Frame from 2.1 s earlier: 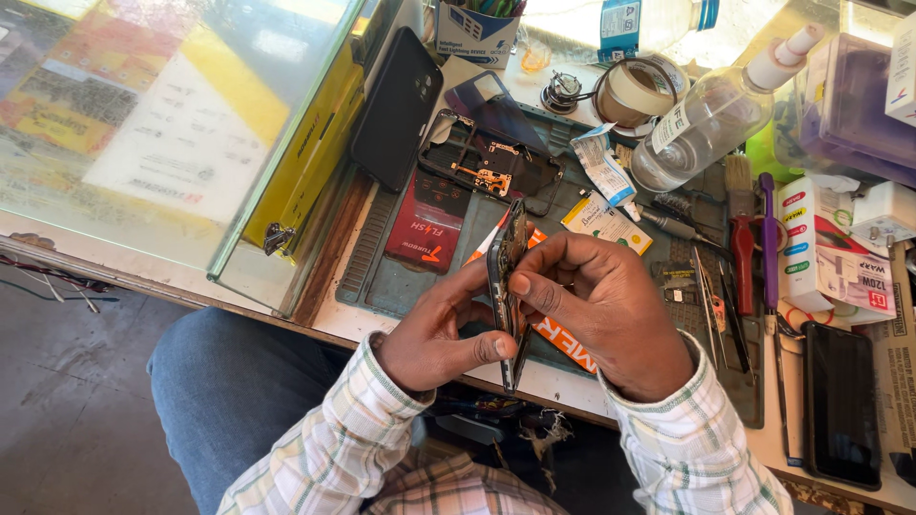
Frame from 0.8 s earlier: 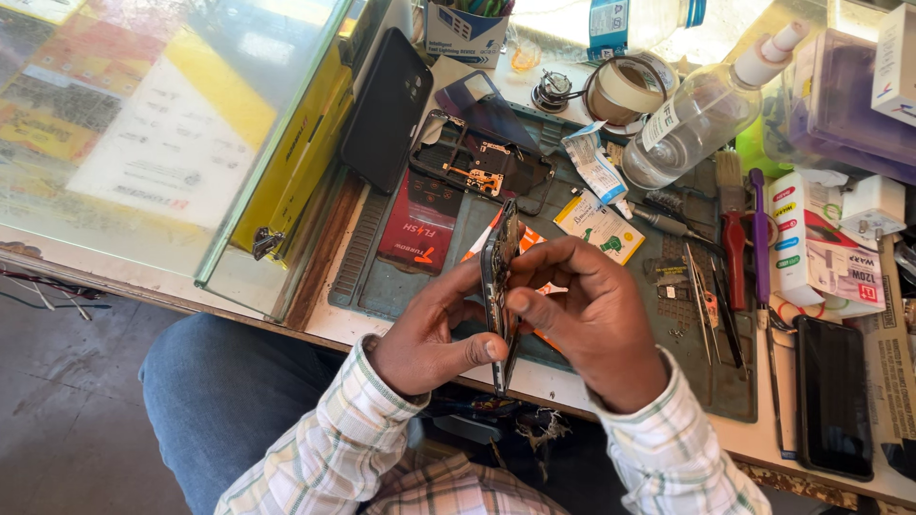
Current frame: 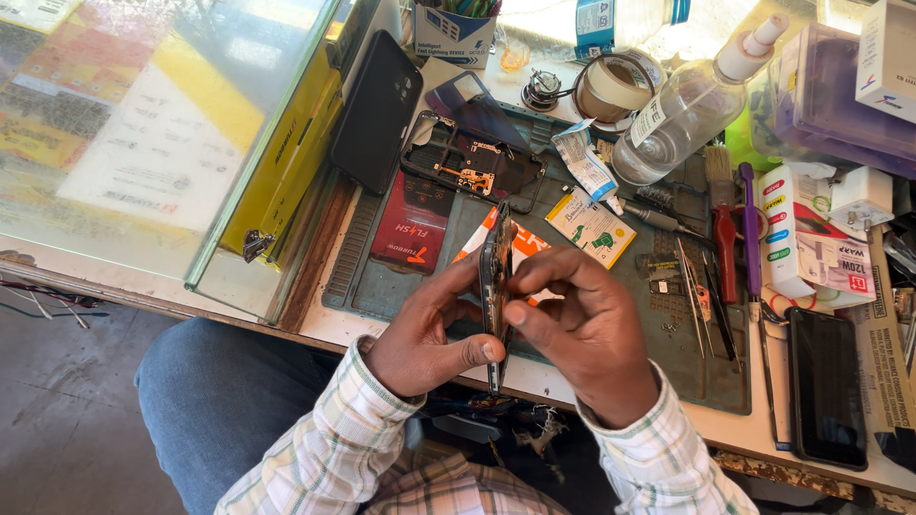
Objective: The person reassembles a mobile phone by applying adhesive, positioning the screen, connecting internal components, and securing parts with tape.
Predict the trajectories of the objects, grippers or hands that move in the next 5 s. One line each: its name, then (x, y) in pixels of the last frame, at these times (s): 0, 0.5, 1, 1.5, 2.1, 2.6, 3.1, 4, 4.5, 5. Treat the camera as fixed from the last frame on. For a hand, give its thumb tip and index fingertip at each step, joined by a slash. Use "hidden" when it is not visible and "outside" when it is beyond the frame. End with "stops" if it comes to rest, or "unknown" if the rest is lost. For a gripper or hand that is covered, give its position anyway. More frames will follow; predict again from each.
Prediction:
green-backed phone screen with flex cable: (485, 290) (463, 280) (465, 283) (481, 280) (489, 283) (477, 284) (419, 291) (432, 283) (443, 283) (476, 314)
phone chassis with exposed circuitry: (499, 290) (494, 274) (500, 274) (524, 271) (621, 144) (756, 141) (572, 272) (541, 292) (549, 287) (549, 287)
small blue protective film strip: hidden hidden hidden hidden hidden (535, 356) (504, 374) (519, 357) (530, 342) (548, 385)
left hand: (496, 355)/(499, 253) (492, 328)/(496, 218) (497, 340)/(509, 246) (495, 337)/(500, 249) (502, 334)/(498, 226) (483, 343)/(486, 229) (414, 357)/(424, 219) (436, 340)/(439, 216) (459, 354)/(438, 215) (478, 389)/(489, 241)
right hand: (516, 315)/(529, 288) (499, 385)/(538, 267) (514, 375)/(552, 276) (531, 365)/(575, 275) (609, 284)/(659, 187) (732, 268)/(773, 184) (580, 338)/(621, 267) (559, 355)/(583, 283) (630, 420)/(620, 320) (569, 364)/(547, 340)

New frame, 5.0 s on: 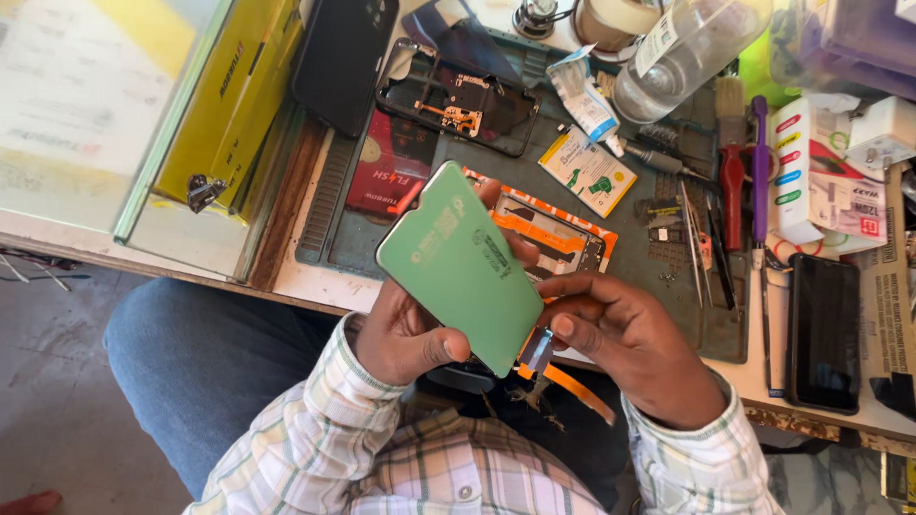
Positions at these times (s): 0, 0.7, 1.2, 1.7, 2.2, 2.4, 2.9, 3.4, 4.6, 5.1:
green-backed phone screen with flex cable: (461, 267) (479, 278) (476, 272) (463, 260) (449, 264) (445, 267) (444, 262) (442, 261) (462, 268) (467, 273)
small blue protective film strip: (538, 348) (553, 375) (552, 346) (559, 329) (537, 332) (533, 334) (531, 330) (527, 327) (529, 342) (528, 347)
left hand: (456, 355)/(475, 184) (535, 353)/(562, 272) (534, 313)/(567, 280) (529, 302)/(557, 264) (512, 310)/(537, 290) (509, 307)/(536, 288) (506, 300)/(529, 280) (503, 300)/(528, 267) (514, 318)/(537, 290) (515, 321)/(541, 281)
right hand: (564, 321)/(541, 295) (571, 333)/(558, 322) (598, 341)/(596, 314) (574, 347)/(585, 328) (703, 311)/(707, 296) (736, 295)/(741, 280) (715, 227)/(720, 215) (700, 219)/(717, 216) (566, 325)/(567, 304) (565, 328)/(573, 300)

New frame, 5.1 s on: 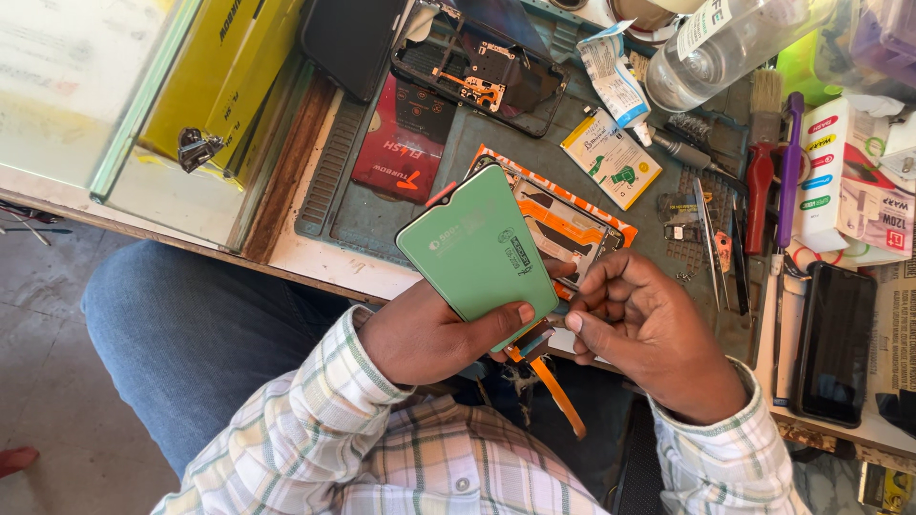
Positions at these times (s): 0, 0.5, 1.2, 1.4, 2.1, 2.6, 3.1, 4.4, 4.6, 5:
small blue protective film strip: (537, 340) (538, 342) (537, 343) (537, 344) (538, 345) (537, 345) (539, 346) (586, 406) (686, 331) (736, 336)
left hand: (527, 312)/(559, 272) (526, 318)/(558, 286) (527, 323)/(558, 289) (527, 323)/(560, 287) (532, 320)/(562, 284) (531, 319)/(561, 286) (533, 321)/(557, 287) (527, 316)/(563, 282) (524, 316)/(554, 294) (525, 319)/(550, 297)
right hand: (576, 323)/(587, 294) (573, 324)/(585, 302) (571, 325)/(584, 298) (571, 326)/(585, 299) (569, 325)/(584, 299) (567, 324)/(583, 298) (567, 326)/(584, 303) (625, 419)/(626, 403) (717, 354)/(719, 336) (758, 352)/(755, 325)

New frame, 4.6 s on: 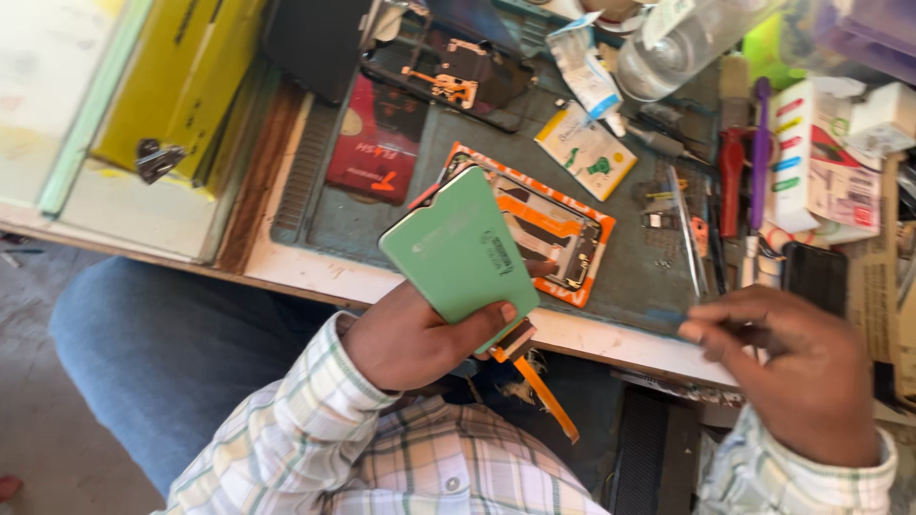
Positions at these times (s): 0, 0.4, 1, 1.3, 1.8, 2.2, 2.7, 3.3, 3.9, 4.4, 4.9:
green-backed phone screen with flex cable: (459, 255) (460, 258) (454, 253) (446, 252) (450, 260) (469, 264) (471, 258) (473, 259) (476, 260) (479, 255) (491, 254)
small blue protective film strip: (666, 318) (712, 321) (713, 319) (694, 314) stops
left hand: (505, 312)/(534, 289) (507, 314)/(531, 292) (505, 311)/(528, 284) (507, 308)/(534, 283) (520, 308)/(561, 278) (529, 311)/(575, 286) (522, 297)/(573, 278) (519, 303)/(574, 289) (502, 276)/(558, 265) (473, 289)/(553, 266) (511, 311)/(523, 271)
right hand: (698, 339)/(699, 321) (738, 335)/(734, 308) (734, 337)/(741, 312) (755, 326)/(763, 308) (567, 363)/(554, 344) (560, 361)/(543, 356) (549, 353)/(532, 348) (547, 352)/(527, 348) (545, 352)/(527, 344) (547, 347)/(526, 338) (554, 345)/(534, 342)

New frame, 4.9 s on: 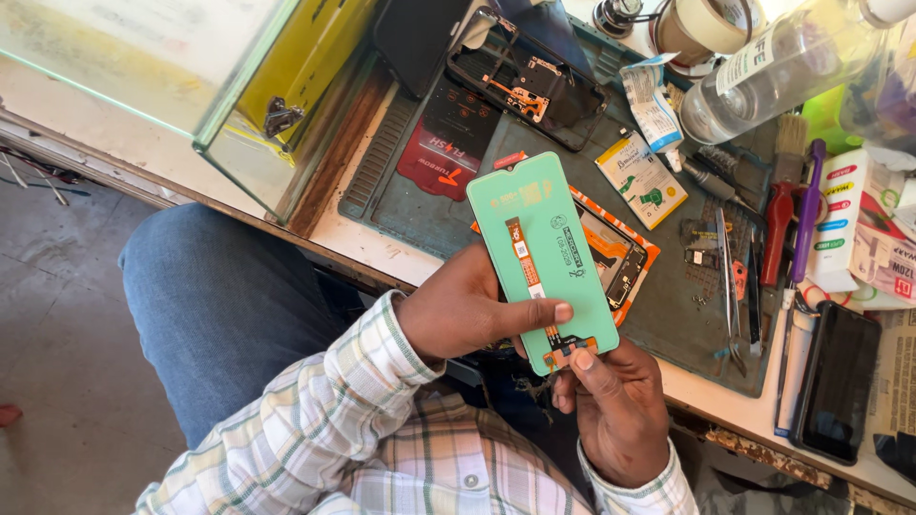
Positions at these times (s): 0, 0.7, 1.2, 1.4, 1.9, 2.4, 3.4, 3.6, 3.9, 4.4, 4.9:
green-backed phone screen with flex cable: (542, 260) (538, 261) (534, 266) (530, 260) (491, 229) (492, 227) (566, 235) (581, 239) (581, 242) (578, 241) (592, 246)
phone chassis with exposed circuitry: (607, 253) (607, 253) (607, 253) (607, 253) (595, 222) (603, 162) (646, 151) stops
left hand: (562, 314)/(574, 280) (559, 309)/(581, 265) (556, 314)/(566, 280) (553, 311)/(560, 279) (521, 271)/(520, 233) (518, 273)/(522, 233) (533, 258)/(539, 227) (515, 236)/(509, 198) (518, 259)/(509, 200) (516, 251)/(501, 199) (653, 82)/(650, 50)
right hand: (589, 356)/(568, 352) (600, 339)/(562, 354) (566, 349)/(547, 354) (570, 349)/(554, 339) (586, 285)/(630, 204) (600, 223)/(648, 151) (582, 320)/(643, 213) (606, 316)/(649, 213) (607, 315)/(646, 218) (603, 312)/(648, 220) (613, 310)/(649, 273)

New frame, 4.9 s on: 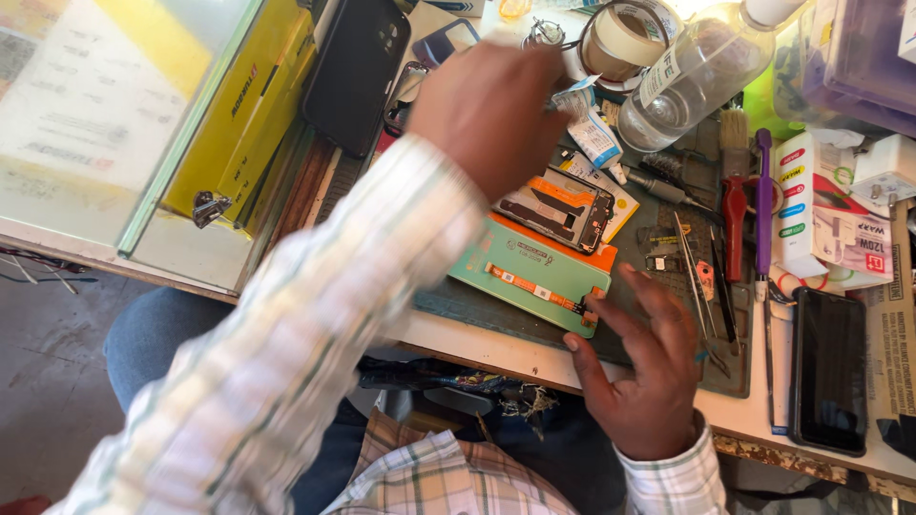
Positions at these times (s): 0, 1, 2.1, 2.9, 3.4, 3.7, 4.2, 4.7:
cream masking tape roll: (630, 36) hidden (666, 36) hidden hidden (496, 291) (471, 374) (467, 390)
right hand: (567, 337)/(592, 298) (573, 341)/(594, 309) (574, 342)/(593, 312) (580, 340)/(597, 312) (586, 340)/(601, 315) (575, 367)/(598, 327) (534, 397)/(551, 358) (542, 404)/(550, 375)

